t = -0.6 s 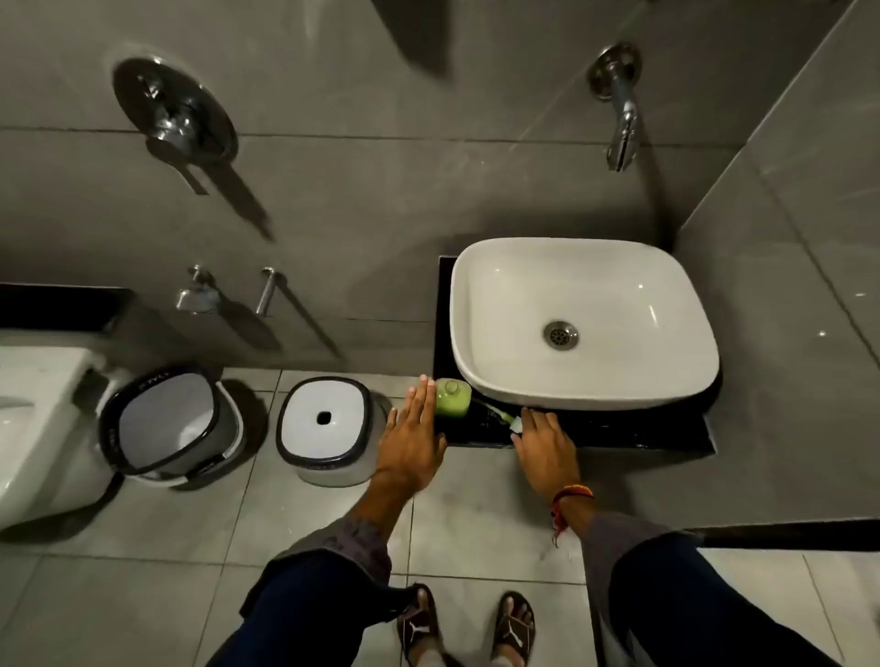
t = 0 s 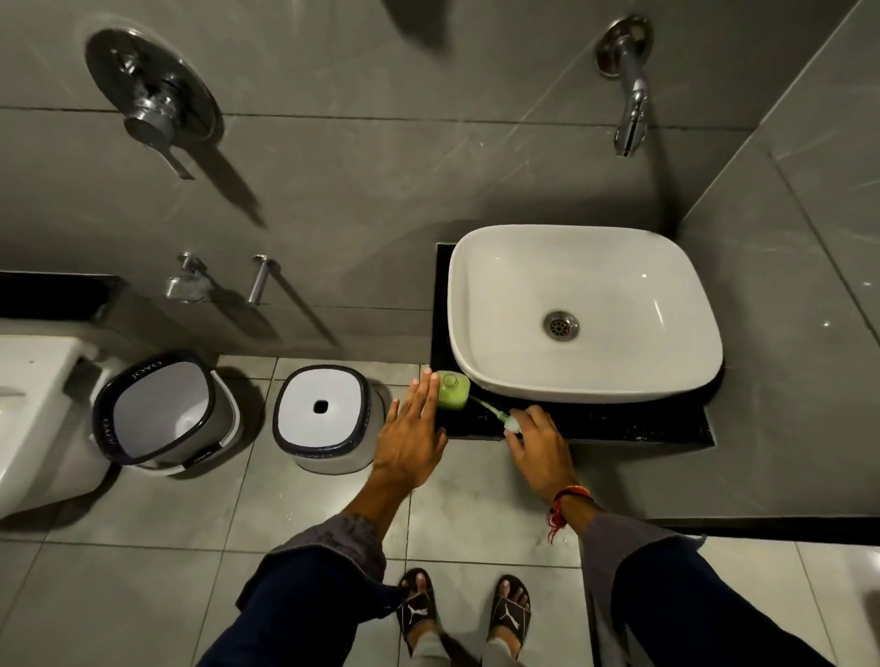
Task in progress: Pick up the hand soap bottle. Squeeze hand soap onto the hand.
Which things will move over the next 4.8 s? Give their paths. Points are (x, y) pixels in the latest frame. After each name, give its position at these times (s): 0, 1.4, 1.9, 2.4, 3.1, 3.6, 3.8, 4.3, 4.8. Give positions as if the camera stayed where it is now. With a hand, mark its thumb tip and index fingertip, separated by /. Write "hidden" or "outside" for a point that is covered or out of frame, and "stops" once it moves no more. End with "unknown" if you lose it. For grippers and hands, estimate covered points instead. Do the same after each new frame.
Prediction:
white soap pump with tube: (506, 419) (457, 382) (445, 385) (446, 380) (450, 378) (449, 386) stops
left hand: (443, 428)/(432, 373) (457, 431)/(437, 379) (457, 428)/(436, 378) (457, 428)/(437, 380) (468, 428)/(439, 378) (454, 442)/(434, 391) (455, 439)/(434, 390) (452, 447)/(432, 392) (446, 446)/(432, 389)
right hand: (512, 432)/(515, 413) (457, 383)/(458, 370) (442, 378)/(454, 365) (431, 382)/(454, 363) (447, 383)/(455, 373) (448, 394)/(457, 383) (445, 395)/(458, 383) (451, 400)/(453, 381) (446, 392)/(457, 383)

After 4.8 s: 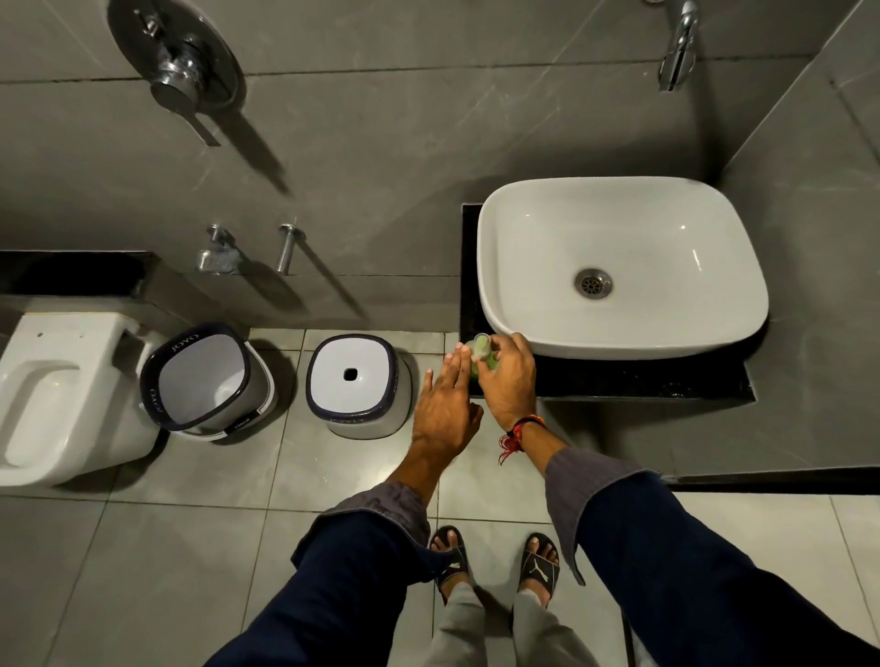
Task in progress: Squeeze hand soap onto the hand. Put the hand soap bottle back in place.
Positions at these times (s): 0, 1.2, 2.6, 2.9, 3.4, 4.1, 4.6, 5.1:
left hand: (478, 403)/(462, 347) (486, 405)/(464, 352) (485, 407)/(464, 357) (485, 402)/(466, 350) (490, 403)/(467, 350) (492, 401)/(469, 350) (486, 399)/(462, 349) (474, 383)/(464, 335)
right hand: (478, 348)/(488, 339) (467, 364)/(491, 337) (507, 372)/(507, 356) (505, 348)/(499, 354) (489, 355)/(490, 355) (476, 354)/(491, 332) (507, 368)/(520, 349) (497, 368)/(488, 345)

